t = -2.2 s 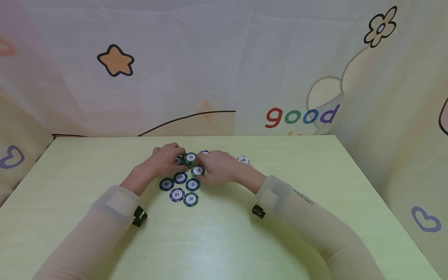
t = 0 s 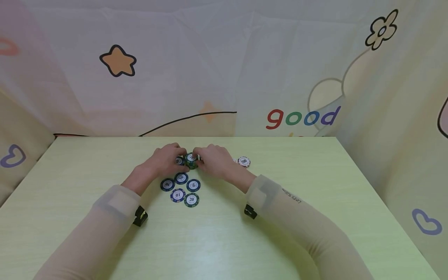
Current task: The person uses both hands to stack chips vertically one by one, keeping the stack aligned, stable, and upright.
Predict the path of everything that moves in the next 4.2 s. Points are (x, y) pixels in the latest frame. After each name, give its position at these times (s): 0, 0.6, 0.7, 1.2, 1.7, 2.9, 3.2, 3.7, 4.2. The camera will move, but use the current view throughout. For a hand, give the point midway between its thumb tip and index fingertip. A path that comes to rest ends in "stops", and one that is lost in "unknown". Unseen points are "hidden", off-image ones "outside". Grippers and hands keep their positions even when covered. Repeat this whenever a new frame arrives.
green poker chip: (192, 200) (192, 200) (192, 200) (192, 200) (191, 200) (196, 166) (194, 162) (192, 160) (192, 158)
right hand: (198, 159) (199, 167) (198, 172) (194, 195) (195, 198) (199, 165) (198, 162) stops

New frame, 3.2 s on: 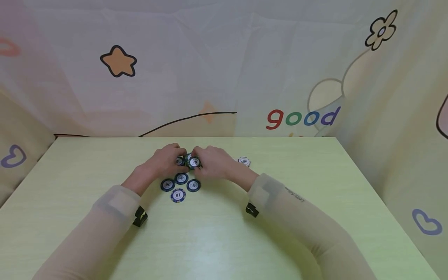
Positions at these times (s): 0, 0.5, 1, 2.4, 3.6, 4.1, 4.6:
left hand: (191, 162) (191, 162) (191, 162) (191, 161) (183, 171) (184, 193) (182, 194)
right hand: (199, 162) (196, 160) (198, 161) (198, 157) (211, 160) stops

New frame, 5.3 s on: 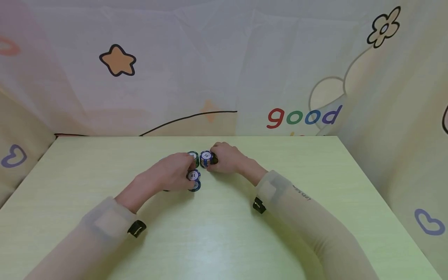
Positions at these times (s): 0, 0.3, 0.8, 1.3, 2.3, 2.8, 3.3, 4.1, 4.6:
purple poker chip: (193, 176) (199, 166) (203, 159) (205, 156) (206, 154) (206, 155) (206, 155) hidden hidden
blue poker chip: (195, 187) (195, 187) (195, 187) (195, 187) (195, 187) (195, 187) (195, 187) (183, 187) (178, 186)
left hand: (195, 175) (201, 166) (204, 159) (207, 157) (208, 156) (204, 155) (193, 170) (185, 180) (183, 182)
right hand: (212, 161) (212, 162) (212, 161) (211, 161) (212, 161) (212, 161) (209, 158) (193, 158) (191, 158)

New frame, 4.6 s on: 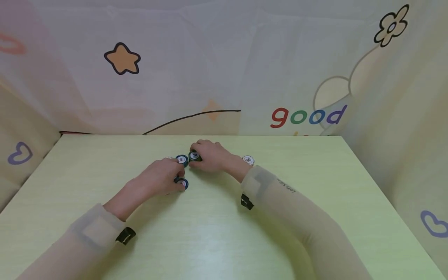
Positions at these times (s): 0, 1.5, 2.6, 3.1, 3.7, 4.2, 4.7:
blue poker chip: (182, 184) (179, 169) (180, 161) (181, 160) stops
left hand: (186, 181) (183, 170) (182, 162) (183, 161) (184, 161) (178, 168) (179, 178)

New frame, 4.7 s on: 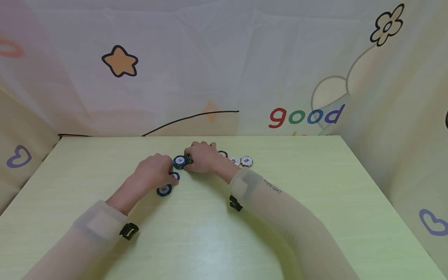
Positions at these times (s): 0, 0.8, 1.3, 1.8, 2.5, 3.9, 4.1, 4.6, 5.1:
blue poker chip: (174, 177) (177, 177) (177, 166) (177, 161) stops
blue poker chip: (164, 190) (164, 190) (164, 190) (164, 190) (164, 190) (164, 190) (164, 190) (164, 189) (168, 182)
left hand: (178, 179) (179, 179) (181, 167) (182, 163) (183, 162) (181, 163) (178, 171) (175, 183) (177, 178)

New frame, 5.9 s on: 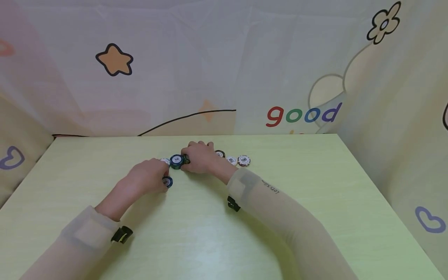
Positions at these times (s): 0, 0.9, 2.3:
blue poker chip: (167, 181) (172, 168) (176, 159)
left hand: (171, 181) (176, 169) (178, 162)

